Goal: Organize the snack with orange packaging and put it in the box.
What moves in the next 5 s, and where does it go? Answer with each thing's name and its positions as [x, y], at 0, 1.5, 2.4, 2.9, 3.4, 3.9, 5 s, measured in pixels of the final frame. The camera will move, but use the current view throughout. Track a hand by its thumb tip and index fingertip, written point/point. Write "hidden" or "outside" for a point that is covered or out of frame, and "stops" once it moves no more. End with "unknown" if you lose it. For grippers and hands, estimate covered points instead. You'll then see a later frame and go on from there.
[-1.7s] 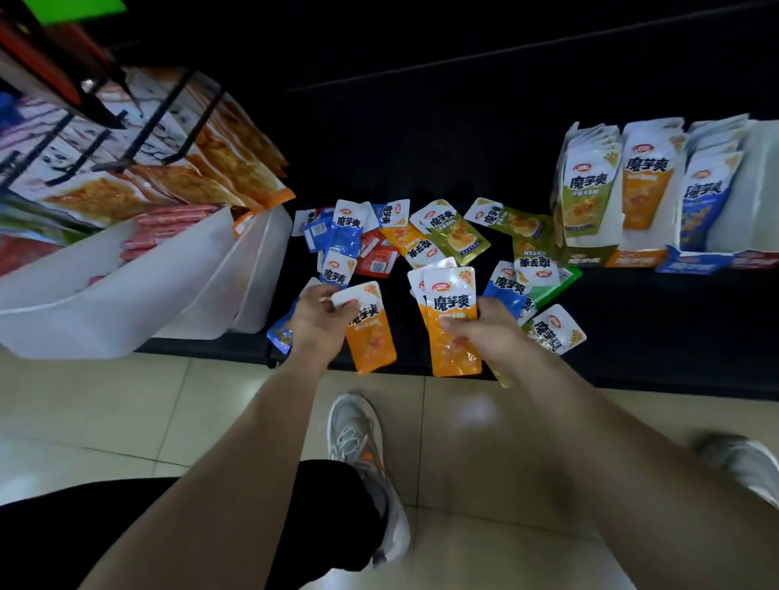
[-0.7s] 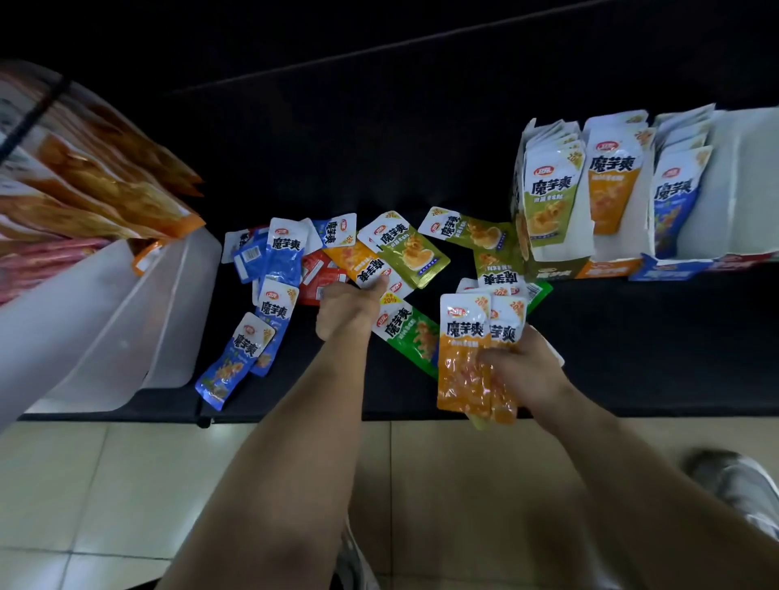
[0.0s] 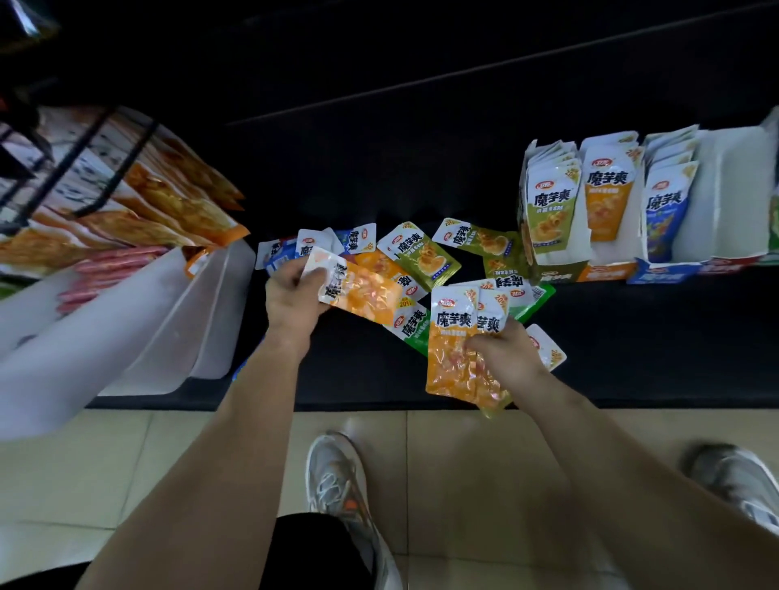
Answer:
stack of orange snack packets: [472, 343] [483, 342] [684, 311] [620, 280] [559, 195] [562, 198] [582, 187]
orange snack packet: [354, 287] [481, 340] hidden hidden hidden hidden hidden
orange snack packet: [387, 273] [355, 261] [593, 303] hidden hidden hidden hidden
left hand: [321, 271]/[325, 261] [348, 269]/[332, 257] [628, 192]/[521, 236] [597, 199]/[747, 203] [581, 141]/[618, 153] [583, 191]/[540, 167] [560, 196]/[532, 132]
right hand: [468, 345]/[469, 328] [488, 337]/[485, 325] [638, 313]/[617, 225] [696, 186]/[603, 169] [627, 189]/[630, 141] [709, 157]/[699, 114] [709, 168]/[705, 98]

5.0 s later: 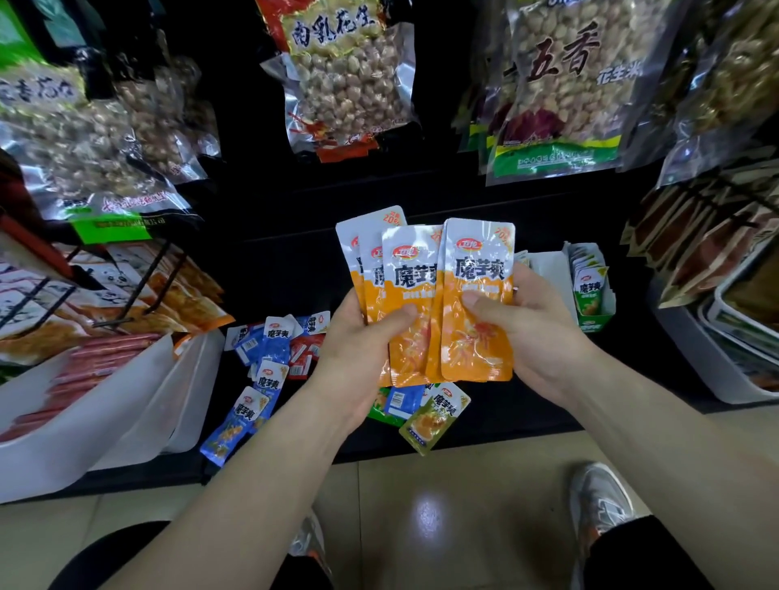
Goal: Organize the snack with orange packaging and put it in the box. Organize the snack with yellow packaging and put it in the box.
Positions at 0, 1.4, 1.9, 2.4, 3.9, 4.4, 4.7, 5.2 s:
stack of orange snack packets: [426, 302] [440, 359] [475, 303] [491, 286] [490, 301] [487, 308] stops
green snack packet: [373, 401] [373, 401] [373, 401] [373, 401] [373, 401] [373, 401] [369, 398] [356, 396]
left hand: [416, 306]/[406, 281] [453, 369]/[448, 343] [489, 315]/[475, 296] [499, 291]/[479, 275] [485, 295]/[483, 260] [374, 413]/[365, 393] [379, 431]/[371, 392] [366, 418]/[344, 392]
right hand: [464, 296]/[466, 270] [453, 349]/[434, 324] [518, 346]/[511, 342] [504, 326]/[497, 313] [502, 337]/[492, 323] [445, 406]/[437, 386] [416, 433]/[418, 400] [440, 420]/[458, 411]

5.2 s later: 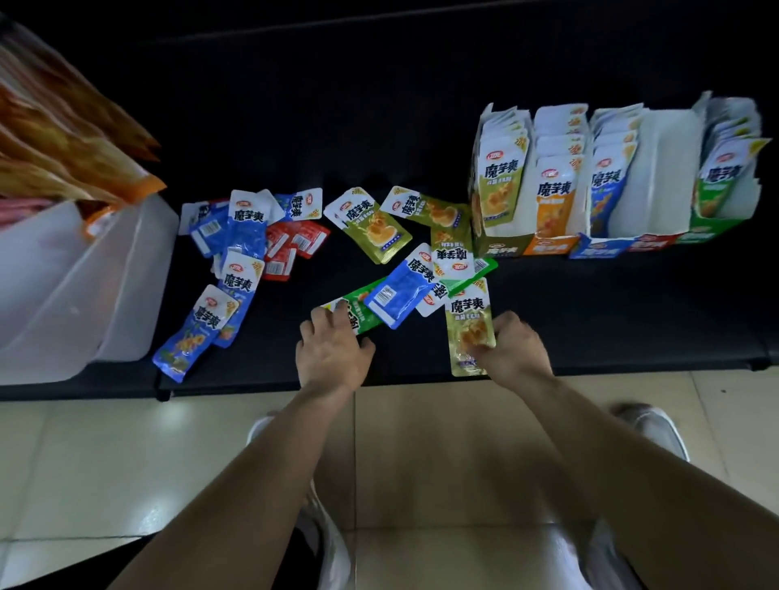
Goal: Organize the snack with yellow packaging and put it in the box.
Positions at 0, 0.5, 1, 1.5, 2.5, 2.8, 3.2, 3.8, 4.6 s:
yellow snack packet: [469, 328] [455, 329] [383, 314] [381, 313] [365, 302] [362, 305] [364, 307] [351, 292] [320, 291]
yellow snack packet: [452, 243] [452, 243] [454, 254] [472, 304] [368, 299] [362, 301] [363, 303] [365, 284] hidden
yellow snack packet: [421, 208] [421, 208] [421, 208] [421, 208] [425, 211] [426, 221] [413, 222] [405, 247] [329, 285]
left hand: [367, 338]/[338, 303] [465, 344]/[452, 323] [384, 314]/[378, 306] [384, 311]/[381, 302] [370, 299]/[367, 285] [365, 300]/[360, 289] [364, 301]/[360, 291] [367, 285]/[357, 270] [325, 283]/[319, 277]
right hand: [467, 348]/[491, 337] [472, 343]/[481, 344] [443, 309]/[446, 277] [481, 327]/[491, 302] [416, 261]/[430, 228] [423, 264]/[432, 245] [437, 247]/[445, 214] [398, 255]/[397, 244] [366, 243]/[367, 248]

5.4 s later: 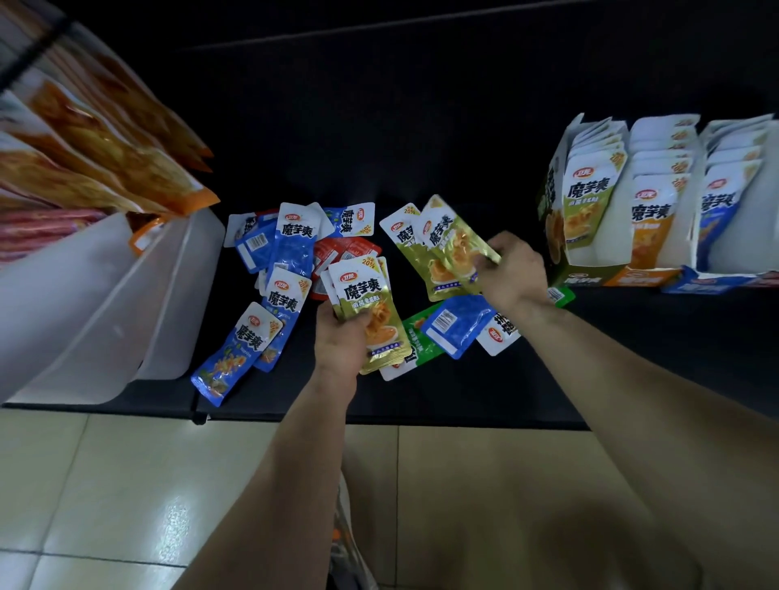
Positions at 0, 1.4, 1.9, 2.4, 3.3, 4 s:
yellow snack packet: [363, 316] [370, 308] [348, 300] [360, 276] hidden [648, 232]
yellow snack packet: [454, 241] [364, 308] [339, 297] [355, 277] hidden hidden
yellow snack packet: [424, 253] [416, 228] [406, 244] [439, 207] hidden outside
left hand: [365, 310]/[354, 297] [366, 299]/[345, 291] [339, 287]/[321, 288] [357, 260]/[333, 259] unknown
right hand: [478, 254]/[485, 256] [424, 264]/[436, 252] [403, 281]/[447, 244] [436, 234]/[468, 213] unknown

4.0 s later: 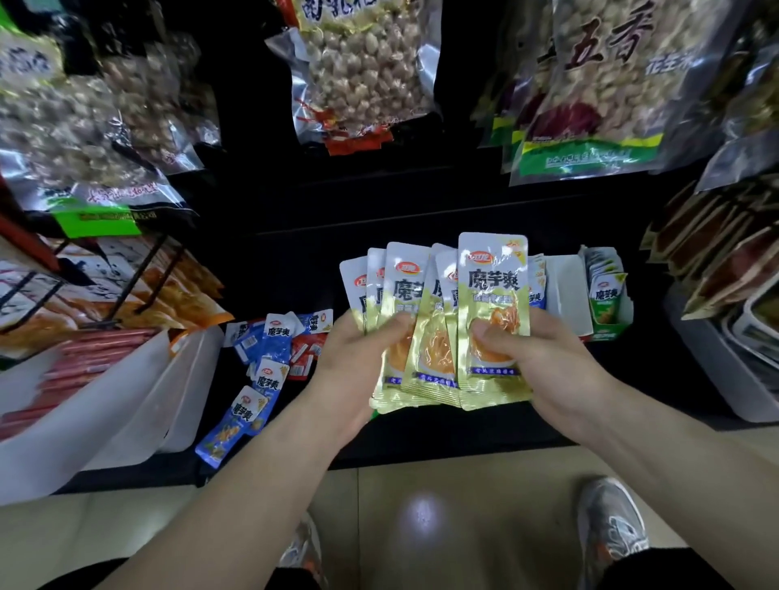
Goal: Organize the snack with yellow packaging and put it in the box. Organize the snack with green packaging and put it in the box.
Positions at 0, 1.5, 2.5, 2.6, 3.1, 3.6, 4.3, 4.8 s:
yellow snack packet: [383, 331] [427, 341] [460, 289] [461, 289] [461, 313] stops
yellow snack packet: [493, 319] [446, 330] hidden hidden hidden hidden hidden hidden
green snack packet: hidden hidden hidden hidden hidden [375, 401] [337, 419] [357, 417]
green snack packet: [435, 375] [435, 375] [435, 375] [435, 375] [435, 375] [436, 374] [431, 408] [431, 416]
left hand: [414, 309]/[408, 302] [432, 314]/[435, 311] [473, 298]/[458, 282] [473, 296]/[461, 282] [463, 312]/[449, 276] [382, 410]/[375, 379] [339, 413]/[330, 415] [356, 425]/[351, 406]
right hand: [472, 323]/[467, 324] [441, 330]/[429, 317] [500, 352]/[497, 350] [493, 348]/[488, 340] [484, 355]/[480, 343] [433, 413]/[428, 378] [424, 421]/[444, 394] [438, 430]/[439, 395]

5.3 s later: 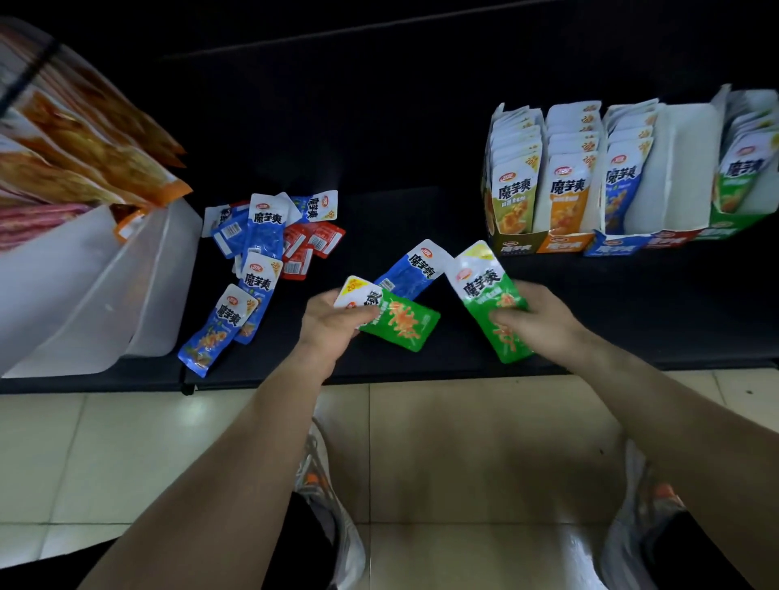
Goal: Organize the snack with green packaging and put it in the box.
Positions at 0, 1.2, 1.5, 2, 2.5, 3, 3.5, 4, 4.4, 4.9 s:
green snack packet: [388, 313] [192, 339] [193, 374] [233, 329] [234, 321] [232, 324] [227, 322] [231, 321] [218, 295] [446, 214]
green snack packet: [494, 302] [194, 335] [192, 370] [231, 326] [231, 317] [230, 321] [224, 319] [229, 318] [215, 293] [457, 209]
blue snack packet: [218, 330] [231, 315] [234, 311] [338, 292] [341, 283] hidden hidden hidden hidden hidden
blue snack packet: [257, 293] [257, 293] [257, 293] [357, 275] [322, 262] [322, 262] [322, 262] [322, 262] [322, 262] hidden
blue snack packet: [265, 226] [265, 226] [265, 226] [265, 226] [265, 226] [333, 258] [426, 263] [426, 263] [426, 263] hidden
blue snack packet: [313, 207] [313, 207] [313, 207] [313, 207] [313, 207] [313, 207] [332, 227] [416, 220] stops
blue snack packet: hidden hidden hidden hidden [256, 258] [256, 258] [292, 281] [371, 280] [347, 270] hidden
blue snack packet: [232, 232] [232, 232] [232, 232] [232, 232] [232, 232] [232, 232] [232, 232] [260, 269] [305, 308] [326, 305]
red snack packet: [323, 237] [323, 237] [323, 237] [323, 237] [312, 232] [311, 241] [322, 257] [374, 256] [366, 247] hidden
red snack packet: [296, 259] [296, 259] [296, 259] [296, 259] [296, 259] [296, 259] [296, 259] [302, 232] [319, 247] hidden
left hand: [380, 312]/[371, 302] [197, 332]/[189, 298] [205, 363]/[186, 341] [231, 323]/[226, 309] [231, 312]/[222, 296] [227, 314]/[219, 302] [222, 315]/[220, 302] [228, 312]/[223, 298] [222, 284]/[213, 266] [459, 209]/[459, 178]
right hand: [490, 311]/[485, 307] [272, 337]/[264, 305] [241, 357]/[225, 322] [284, 318]/[275, 285] [284, 277]/[295, 248] [305, 294]/[320, 268] [296, 319]/[288, 276] [267, 313]/[259, 271] [332, 333]/[323, 295] [621, 269]/[602, 214]

